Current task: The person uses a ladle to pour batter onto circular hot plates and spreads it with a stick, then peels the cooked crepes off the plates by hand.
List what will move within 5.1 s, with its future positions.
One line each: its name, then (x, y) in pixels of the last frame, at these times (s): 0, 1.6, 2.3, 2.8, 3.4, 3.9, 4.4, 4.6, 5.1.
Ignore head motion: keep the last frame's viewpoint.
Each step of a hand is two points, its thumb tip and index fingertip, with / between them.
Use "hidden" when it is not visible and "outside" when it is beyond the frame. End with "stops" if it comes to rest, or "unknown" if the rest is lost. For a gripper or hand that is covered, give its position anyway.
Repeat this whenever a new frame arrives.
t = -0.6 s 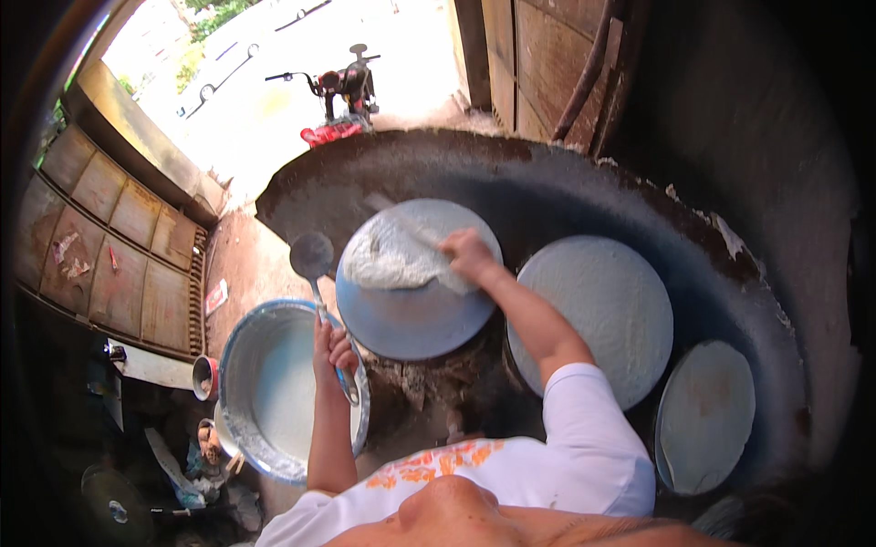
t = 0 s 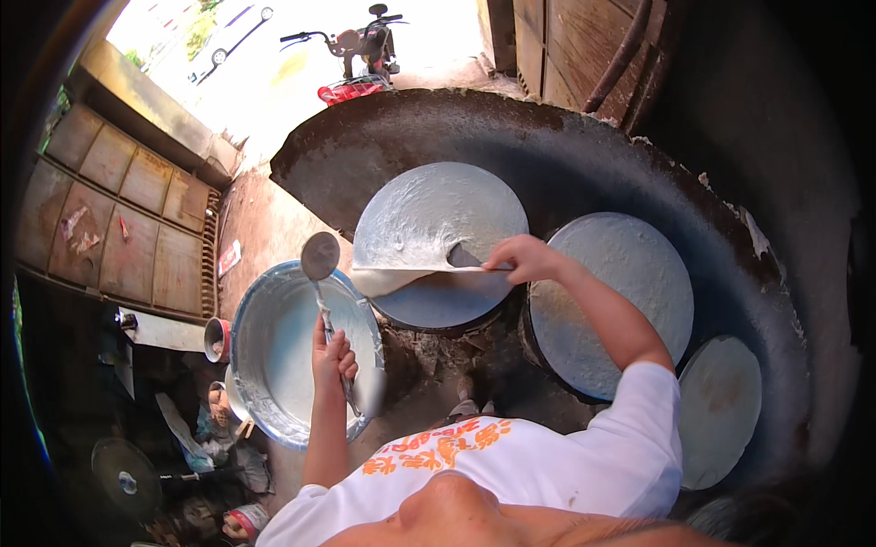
metal ladle: (322, 301) (278, 306) (402, 269) (404, 265) (386, 325) (336, 348) hidden hidden hidden
long flat wooden spreading stick: (435, 268) (407, 345) (488, 318) (497, 316) (475, 318) (474, 409) (762, 435) (764, 449) (768, 464)
round crepe with a browned patch: (717, 410) (717, 410) (717, 410) (717, 410) (717, 410) (717, 410) (720, 427) (726, 424) (752, 437)
left hand: (339, 333)/(325, 311) (278, 356)/(278, 322) (400, 320)/(401, 278) (411, 268)/(398, 284) (363, 338)/(353, 360) (340, 332)/(340, 340) (646, 452)/(670, 446) (670, 452)/(681, 450) (720, 429)/(725, 426)
right hand: (501, 271)/(489, 266) (419, 375)/(426, 361) (516, 353)/(521, 341) (514, 360)/(516, 346) (479, 367)/(490, 348) (505, 454)/(517, 437) (712, 472)/(715, 477) (708, 487)/(709, 491) (717, 499)/(717, 500)

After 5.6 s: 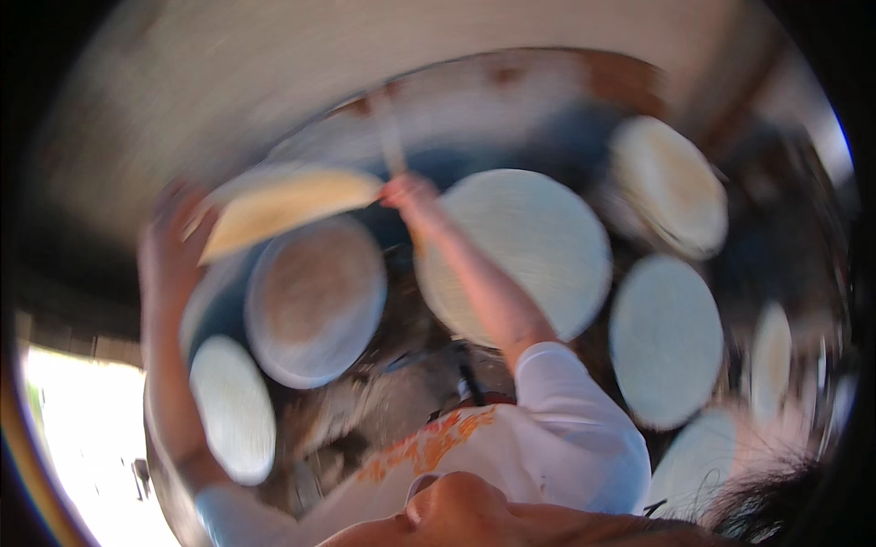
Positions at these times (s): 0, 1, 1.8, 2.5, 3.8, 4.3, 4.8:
long flat wooden spreading stick: (394, 157) (738, 201) (463, 345) outside outside outside (241, 505)
round crepe with a browned patch: (283, 205) (676, 180) (679, 209) stops
left hand: (212, 215)/(202, 196) (705, 169)/(723, 154) (386, 539)/(377, 538) outside unknown
right hand: (391, 189)/(387, 196) (701, 223)/(704, 225) (510, 410)/(520, 415) outside outside outside (280, 531)/(267, 505)

